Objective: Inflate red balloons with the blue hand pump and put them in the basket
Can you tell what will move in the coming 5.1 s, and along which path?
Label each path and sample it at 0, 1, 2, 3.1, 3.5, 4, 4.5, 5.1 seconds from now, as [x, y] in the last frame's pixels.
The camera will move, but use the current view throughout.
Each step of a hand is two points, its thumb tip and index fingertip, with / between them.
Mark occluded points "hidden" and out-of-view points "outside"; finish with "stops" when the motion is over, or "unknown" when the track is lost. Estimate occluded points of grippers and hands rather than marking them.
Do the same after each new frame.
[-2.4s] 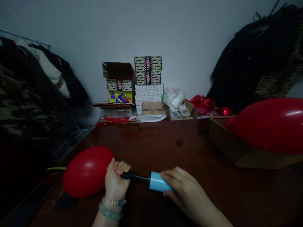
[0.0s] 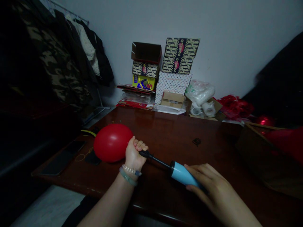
red balloon: [113, 143] [115, 139] [121, 139] [123, 138] [113, 137] [125, 140] [114, 136] [126, 139]
blue hand pump: [176, 171] [180, 174] [176, 176] [174, 179] [184, 178] [175, 174] [181, 174] [177, 174]
left hand: [137, 136]/[134, 146] [139, 135]/[136, 146] [145, 137]/[142, 150] [147, 138]/[144, 151] [140, 134]/[137, 145] [147, 139]/[145, 151] [139, 134]/[136, 145] [149, 139]/[147, 151]
right hand: [190, 185]/[183, 168] [193, 188]/[186, 171] [187, 190]/[179, 171] [184, 192]/[177, 179] [199, 191]/[189, 172] [185, 187]/[178, 169] [194, 189]/[185, 170] [189, 189]/[181, 171]

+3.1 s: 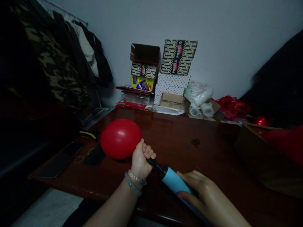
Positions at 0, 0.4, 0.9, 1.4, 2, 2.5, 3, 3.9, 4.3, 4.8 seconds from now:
red balloon: [121, 139] [110, 138] [122, 140] [111, 137] [123, 140] [109, 143] [116, 140] [110, 138] [116, 141] [116, 136]
blue hand pump: [171, 179] [181, 178] [172, 174] [178, 174] [174, 174] [177, 174] [178, 174] [176, 173] [176, 173] [171, 175]
left hand: [144, 138]/[141, 151] [138, 134]/[134, 146] [145, 139]/[143, 151] [137, 135]/[134, 145] [147, 139]/[145, 151] [137, 136]/[136, 147] [140, 137]/[138, 148] [137, 134]/[133, 145] [143, 137]/[140, 149] [142, 136]/[139, 149]
right hand: [180, 192]/[174, 179] [195, 191]/[186, 172] [182, 187]/[175, 169] [190, 188]/[182, 170] [185, 189]/[178, 171] [189, 189]/[181, 171] [189, 186]/[182, 170] [189, 187]/[181, 169] [187, 186]/[180, 169] [182, 189]/[175, 171]

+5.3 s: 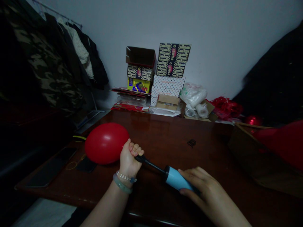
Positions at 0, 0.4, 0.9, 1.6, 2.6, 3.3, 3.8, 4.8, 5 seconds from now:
blue hand pump: [171, 177] [165, 177] [168, 175] [165, 176] [171, 176] [164, 176] [173, 177] [170, 176] [170, 175]
left hand: [132, 139]/[129, 150] [138, 142]/[136, 155] [130, 138]/[127, 149] [136, 141]/[133, 153] [132, 139]/[128, 150] [135, 140]/[132, 152] [132, 140]/[129, 151] stops
right hand: [183, 189]/[175, 173] [174, 189]/[168, 173] [179, 189]/[172, 173] [175, 187]/[169, 171] [182, 187]/[175, 172] [173, 189]/[167, 173] [186, 188]/[178, 174] [182, 190]/[175, 174] [182, 188]/[175, 174]

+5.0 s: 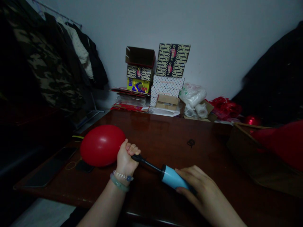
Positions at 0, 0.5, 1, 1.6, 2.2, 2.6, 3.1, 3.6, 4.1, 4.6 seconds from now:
red balloon: [102, 146] [113, 144] [103, 143] [109, 144] [101, 142] [101, 143] [104, 146] [97, 146] [104, 148] [106, 144]
blue hand pump: [168, 175] [162, 177] [166, 177] [164, 176] [164, 177] [166, 174] [161, 175] [166, 176] [164, 174] [161, 173]
left hand: [130, 139]/[126, 150] [138, 143]/[135, 157] [130, 140]/[127, 151] [135, 141]/[132, 154] [130, 139]/[126, 150] [130, 139]/[126, 150] [133, 140]/[133, 154] [127, 139]/[124, 149] [131, 141]/[129, 153] [134, 142]/[129, 152]
right hand: [180, 188]/[174, 174] [172, 189]/[165, 174] [177, 189]/[171, 174] [174, 187]/[168, 172] [175, 190]/[169, 174] [177, 186]/[171, 172] [171, 188]/[165, 173] [179, 189]/[172, 173] [175, 185]/[169, 171] [172, 185]/[167, 169]

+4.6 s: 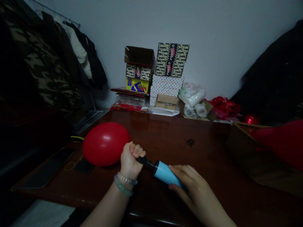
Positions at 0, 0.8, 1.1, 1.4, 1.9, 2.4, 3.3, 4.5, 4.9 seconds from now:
red balloon: [106, 144] [109, 145] [111, 142] [104, 145] [100, 146] [110, 146] [102, 146] [101, 146] [106, 147]
blue hand pump: [162, 172] [164, 173] [161, 173] [165, 174] [171, 171] [165, 174] [167, 173] [168, 172] [164, 173]
right hand: [174, 185]/[168, 168] [175, 184]/[169, 169] [171, 184]/[165, 170] [178, 186]/[171, 170] [183, 181]/[177, 168] [176, 184]/[170, 170] [179, 182]/[173, 170] [180, 182]/[174, 169] [174, 183]/[169, 170]

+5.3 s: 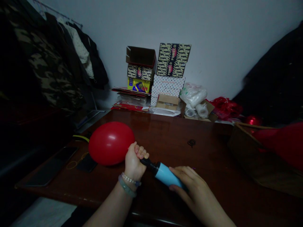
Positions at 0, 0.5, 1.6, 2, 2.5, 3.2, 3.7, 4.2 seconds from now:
red balloon: [112, 143] [99, 144] [98, 145] [109, 143] [105, 141] [103, 145] [102, 146] [99, 148]
blue hand pump: [163, 174] [171, 176] [171, 175] [168, 175] [167, 175] [172, 172] [166, 173] [176, 171]
left hand: [138, 142]/[134, 153] [131, 140]/[127, 149] [131, 139]/[127, 149] [136, 141]/[134, 152] [134, 140]/[131, 151] [134, 141]/[132, 151] [133, 139]/[133, 152] [130, 139]/[130, 150]
right hand: [173, 185]/[168, 170] [183, 185]/[178, 166] [183, 186]/[176, 171] [178, 187]/[172, 170] [178, 187]/[172, 170] [182, 182]/[176, 167] [176, 184]/[171, 168] [188, 181]/[181, 167]

